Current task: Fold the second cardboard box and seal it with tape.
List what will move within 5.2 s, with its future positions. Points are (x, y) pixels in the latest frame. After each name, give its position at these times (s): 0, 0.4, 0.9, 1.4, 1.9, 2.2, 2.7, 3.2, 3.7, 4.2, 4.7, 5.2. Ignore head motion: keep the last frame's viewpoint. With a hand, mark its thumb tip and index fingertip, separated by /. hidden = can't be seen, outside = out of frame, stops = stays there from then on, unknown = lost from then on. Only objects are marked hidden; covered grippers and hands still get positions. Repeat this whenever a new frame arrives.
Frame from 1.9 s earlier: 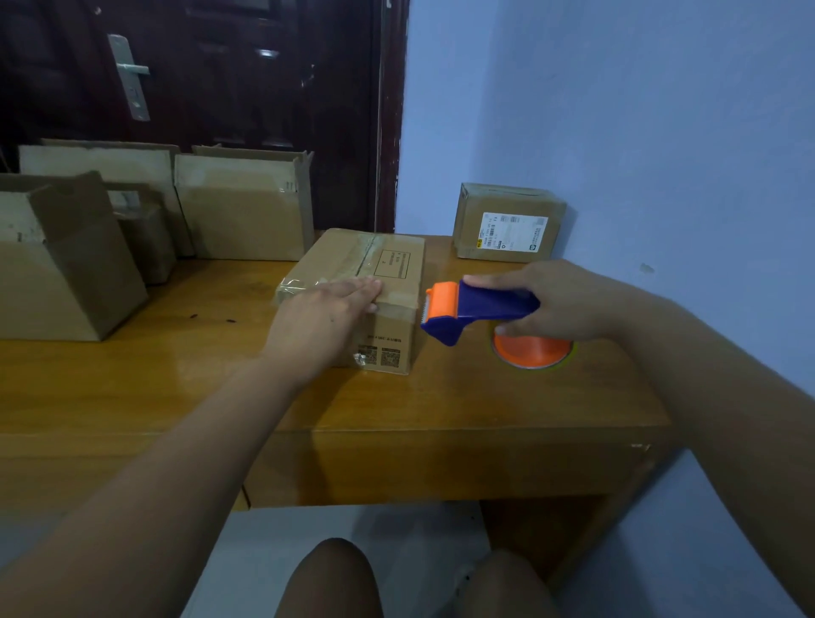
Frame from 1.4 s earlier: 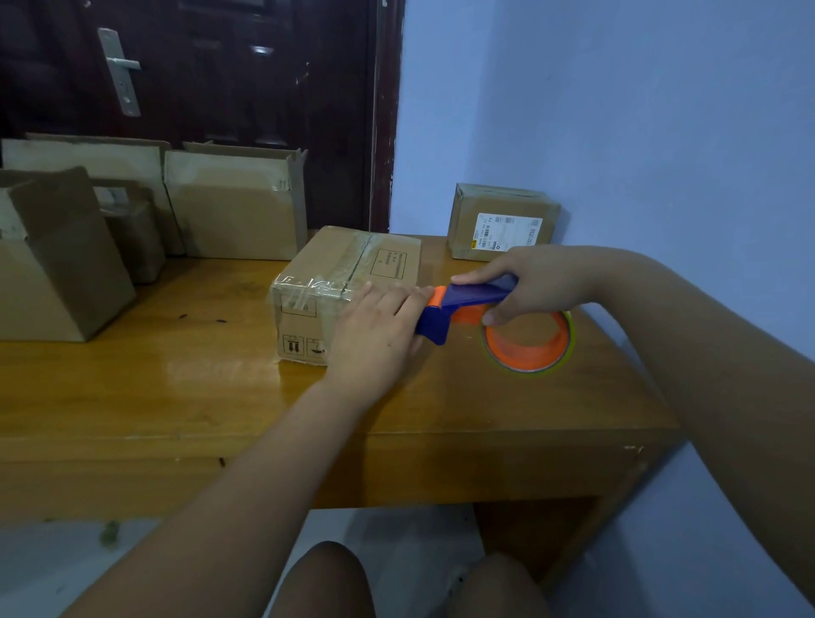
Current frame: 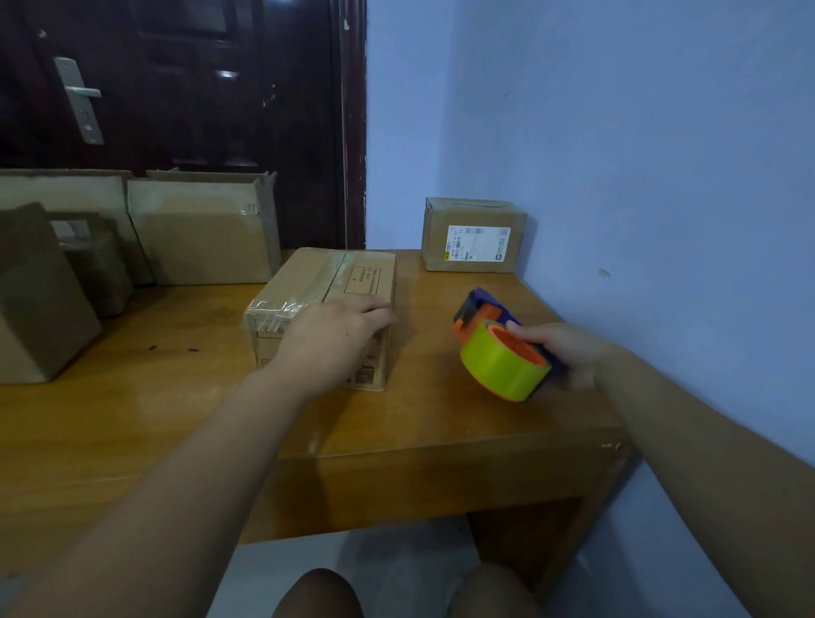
cardboard box with SF logo: (323, 316) (325, 318) (339, 326) (343, 329) (347, 329) (348, 331) (344, 335) (343, 336) (342, 334) (342, 335) (341, 335) (319, 332)
left hand: (379, 329)/(404, 302) (371, 327)/(416, 272) (399, 321)/(410, 276) (244, 315)/(261, 288) (262, 330)/(270, 293) (263, 341)/(275, 306) (279, 343)/(276, 311) (288, 354)/(278, 311) (289, 344)/(287, 303) (293, 348)/(291, 309) (316, 342)/(291, 309) (297, 315)/(295, 286)
right hand: (503, 330)/(494, 345) (500, 325)/(513, 341) (444, 295)/(420, 269) (417, 324)/(393, 301) (423, 329)/(398, 303) (423, 329)/(398, 305) (417, 329)/(390, 308) (416, 321)/(387, 310) (389, 344)/(385, 308) (393, 342)/(383, 310) (391, 329)/(384, 307) (338, 337)/(361, 302)

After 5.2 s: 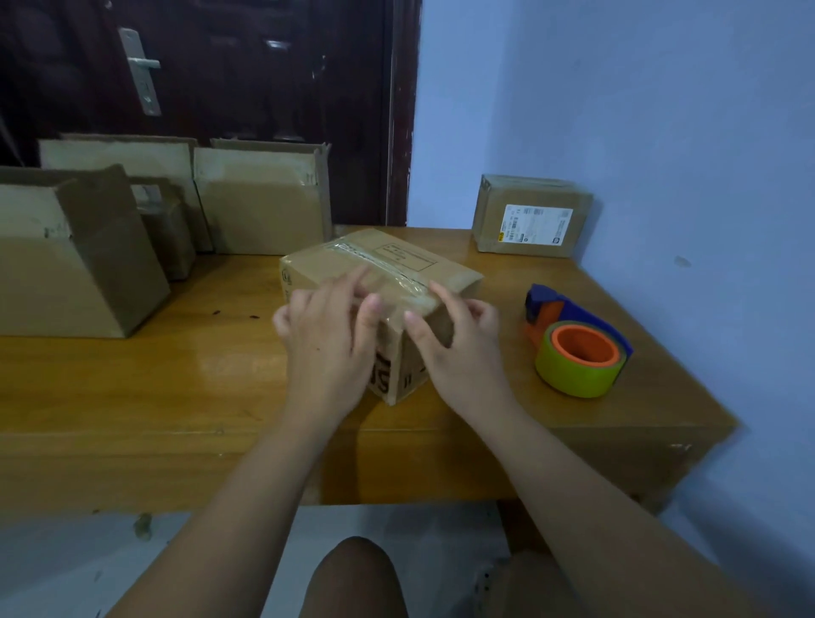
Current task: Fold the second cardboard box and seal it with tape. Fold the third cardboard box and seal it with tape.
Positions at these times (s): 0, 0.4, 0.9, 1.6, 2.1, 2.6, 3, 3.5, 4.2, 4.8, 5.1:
cardboard box with SF logo: (382, 306) (369, 288) (489, 197) (554, 264) (560, 256) (568, 253) stops
plain brown cardboard box: (66, 255) (66, 255) (66, 255) (66, 255) (66, 255) (66, 255) (66, 255) (66, 255) (38, 268) (244, 289) (366, 304)
left hand: (372, 285)/(367, 257) (286, 260)/(271, 259) (424, 185)/(427, 188) (512, 246)/(510, 245) (520, 231)/(512, 237) (527, 245)/(509, 230) (432, 260)/(430, 216) (235, 253)/(218, 207) (61, 248)/(21, 179) (256, 241)/(262, 223) (418, 272)/(415, 273)
right hand: (407, 311)/(428, 278) (444, 257)/(443, 251) (573, 188)/(559, 162) (623, 242)/(624, 237) (587, 243)/(607, 230) (572, 240)/(584, 212) (470, 259)/(461, 233) (301, 256)/(275, 210) (83, 231)/(33, 178) (268, 158)/(251, 186) (447, 233)/(421, 224)

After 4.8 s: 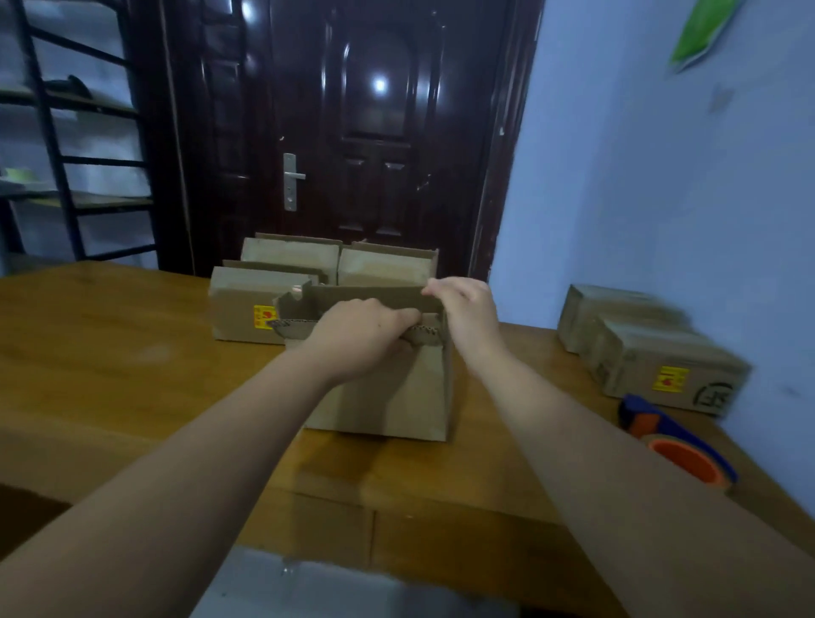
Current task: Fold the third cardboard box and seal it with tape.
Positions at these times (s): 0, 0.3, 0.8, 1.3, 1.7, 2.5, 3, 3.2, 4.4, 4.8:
blue and orange tape dispenser: (675, 449) (675, 449) (675, 449) (675, 449) (675, 449) (666, 458) (737, 395) (695, 348) (545, 313) (538, 315)
plain brown cardboard box: (369, 363) (458, 387) (513, 408) (508, 409) (510, 421) (514, 420) (521, 420) (525, 421) (542, 423) (542, 423)
left hand: (411, 333)/(415, 320) (535, 373)/(530, 373) (548, 301)/(541, 291) (507, 355)/(479, 311) (489, 357)/(468, 309) (479, 356)/(489, 349) (483, 358)/(491, 350) (484, 355)/(492, 349) (517, 303)/(482, 270) (465, 304)/(472, 298)
right hand: (429, 277)/(414, 295) (555, 342)/(530, 331) (581, 340)/(565, 333) (603, 351)/(593, 327) (597, 352)/(582, 365) (690, 462)/(687, 460) (707, 385)/(695, 384) (670, 359)/(665, 344) (547, 325)/(552, 297) (544, 327)/(543, 293)

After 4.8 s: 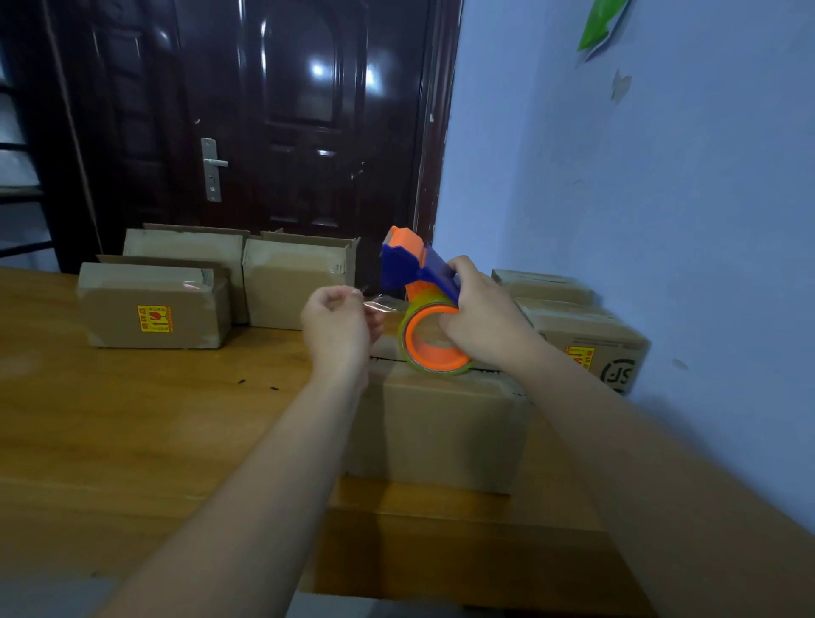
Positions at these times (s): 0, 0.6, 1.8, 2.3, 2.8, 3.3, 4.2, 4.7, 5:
blue and orange tape dispenser: (425, 302) (423, 296) (422, 298) (422, 298) (420, 298) (460, 325) (523, 339) (557, 335) (573, 356)
plain brown cardboard box: (434, 415) (434, 415) (433, 415) (434, 417) (434, 418) (437, 418) (453, 426) stops
left hand: (351, 294)/(356, 287) (333, 323)/(307, 309) (347, 368)/(332, 356) (370, 349)/(357, 345) (376, 354)/(365, 312) (406, 364)/(386, 329) (410, 371)/(391, 337) stops
right hand: (437, 315)/(435, 279) (418, 313)/(427, 264) (428, 309)/(440, 255) (428, 308)/(441, 258) (427, 308)/(441, 256) (451, 322)/(434, 266) (511, 324)/(494, 277) (542, 326)/(538, 273) (559, 347)/(543, 297)

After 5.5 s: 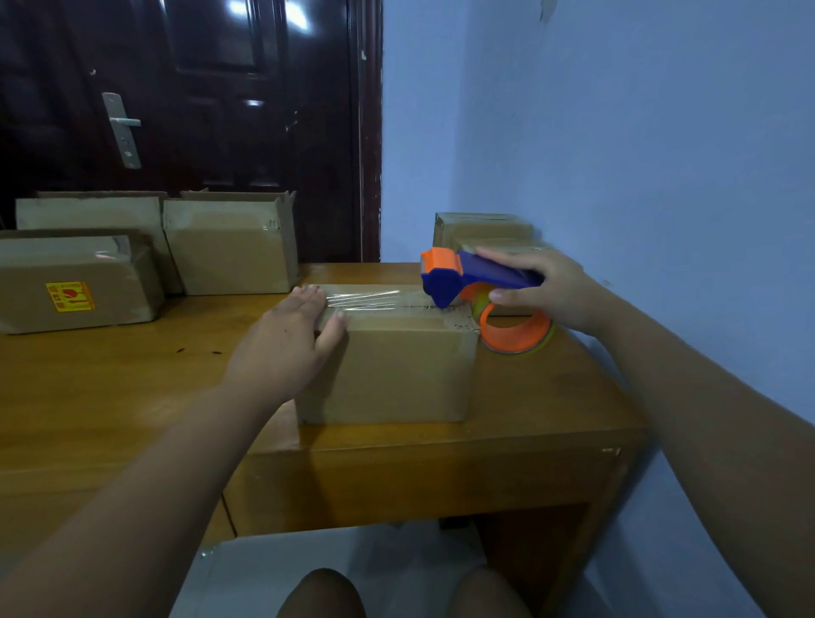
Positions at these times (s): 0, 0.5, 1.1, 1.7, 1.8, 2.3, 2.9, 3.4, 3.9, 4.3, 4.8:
blue and orange tape dispenser: (492, 296) (496, 303) (456, 307) (453, 295) (453, 295) (453, 297) (494, 312) (518, 304) (492, 328) (497, 319) (496, 341)
plain brown cardboard box: (385, 354) (386, 355) (341, 353) (315, 351) (316, 350) (316, 351) (317, 351) (316, 351) (317, 352) (313, 348) (313, 346)
left hand: (339, 311)/(325, 285) (340, 312)/(331, 285) (423, 337)/(390, 282) (417, 348)/(385, 282) (416, 348)/(386, 283) (416, 347)/(386, 282) (418, 350)/(391, 284) (416, 350)/(390, 285) (430, 345)/(390, 287) (413, 347)/(406, 310) (417, 361)/(406, 330)
right hand: (484, 297)/(472, 248) (491, 305)/(485, 258) (455, 306)/(454, 261) (457, 299)/(460, 246) (457, 300)/(462, 246) (456, 305)/(462, 250) (495, 324)/(491, 268) (520, 314)/(514, 263) (480, 324)/(455, 283) (472, 316)/(445, 280) (474, 330)/(454, 320)

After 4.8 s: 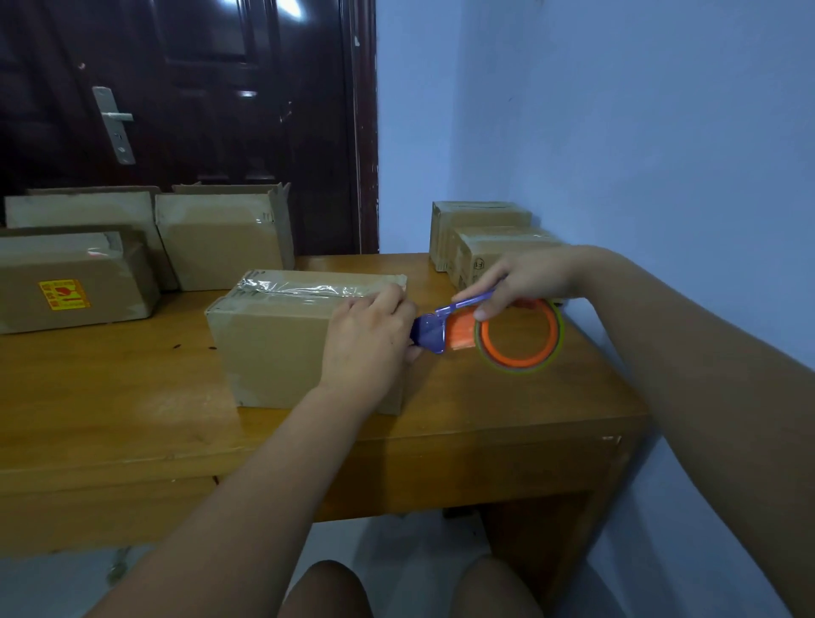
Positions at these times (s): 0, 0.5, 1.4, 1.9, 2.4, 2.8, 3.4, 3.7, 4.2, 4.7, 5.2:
blue and orange tape dispenser: (494, 330) (495, 387) (503, 329) (493, 301) (457, 264) (437, 257) (408, 241) (425, 264) (429, 268) (440, 288) (435, 287)
plain brown cardboard box: (308, 339) (308, 340) (364, 337) (353, 323) (344, 321) stops
left hand: (414, 352)/(403, 321) (428, 344)/(404, 273) (404, 324)/(419, 314) (343, 309)/(370, 256) (438, 244)/(391, 208) (365, 241)/(381, 242) (321, 260)/(340, 261) (289, 249)/(308, 255) (277, 268)/(288, 280) (272, 264)/(285, 289) (279, 281)/(292, 300)
right hand: (472, 319)/(451, 310) (504, 372)/(475, 392) (521, 327)/(471, 341) (510, 293)/(470, 291) (446, 296)/(471, 257) (431, 296)/(458, 229) (410, 273)/(420, 185) (417, 295)/(420, 211) (416, 283)/(422, 212) (428, 313)/(431, 251) (421, 302)/(421, 245)

